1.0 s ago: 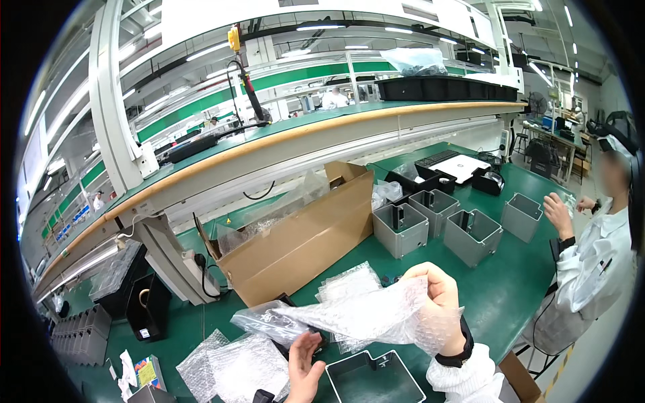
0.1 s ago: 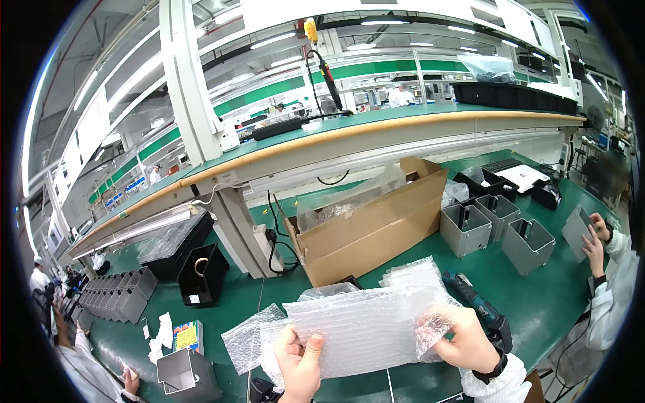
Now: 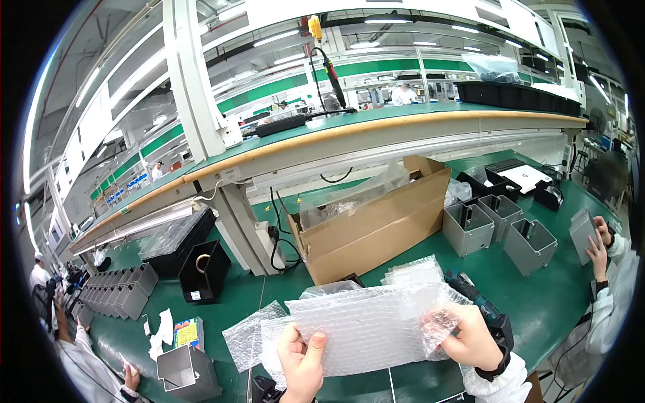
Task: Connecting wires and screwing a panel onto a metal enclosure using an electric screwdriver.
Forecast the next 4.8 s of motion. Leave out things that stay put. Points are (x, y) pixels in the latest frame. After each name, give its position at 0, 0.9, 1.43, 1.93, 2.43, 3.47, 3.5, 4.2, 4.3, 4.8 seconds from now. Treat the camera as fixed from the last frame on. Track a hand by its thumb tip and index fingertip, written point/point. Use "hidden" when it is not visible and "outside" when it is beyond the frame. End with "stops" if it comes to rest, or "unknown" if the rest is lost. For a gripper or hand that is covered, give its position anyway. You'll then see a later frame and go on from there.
bubble wrap sleeve: (367, 327) (374, 325) (286, 343) (291, 355) stops
white metal panel: (357, 332) (374, 329) (427, 309) (395, 316) (404, 339) (422, 373) (422, 373) (423, 385) (419, 388) (414, 392)
left hand: (322, 334)/(315, 319) (305, 321)/(309, 322) (253, 328)/(240, 313) (377, 378)/(380, 354) (354, 361)/(367, 350) outside/(400, 387) outside/(399, 388) outside outside outside
right hand: (430, 329)/(426, 321) (449, 309)/(447, 312) (479, 290)/(477, 293) (460, 297)/(457, 300) (470, 286)/(464, 278) (446, 401)/(436, 357) (447, 401)/(436, 358) outside/(439, 369) outside/(438, 372) outside/(435, 377)

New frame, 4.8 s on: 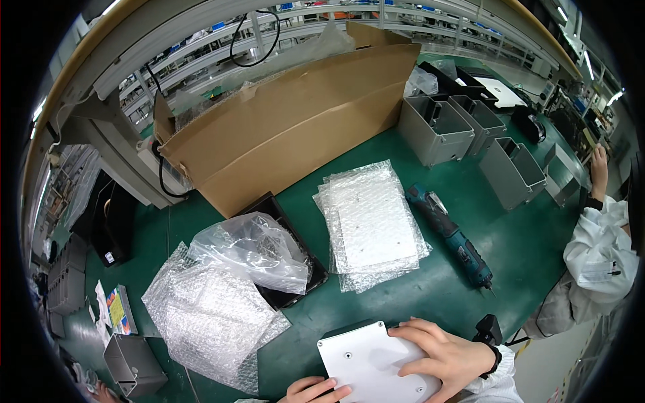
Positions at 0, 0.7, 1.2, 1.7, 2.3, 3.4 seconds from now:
white metal panel: (376, 370) (381, 366) (383, 365) (384, 366) (379, 365) (390, 333)
left hand: outside/(355, 402) outside outside/(359, 402) outside/(359, 401) outside/(360, 394) (265, 244)/(262, 239)
right hand: outside/(407, 370) outside/(409, 369) outside/(407, 369) outside/(406, 366) (419, 401)/(401, 362) (431, 287)/(438, 273)

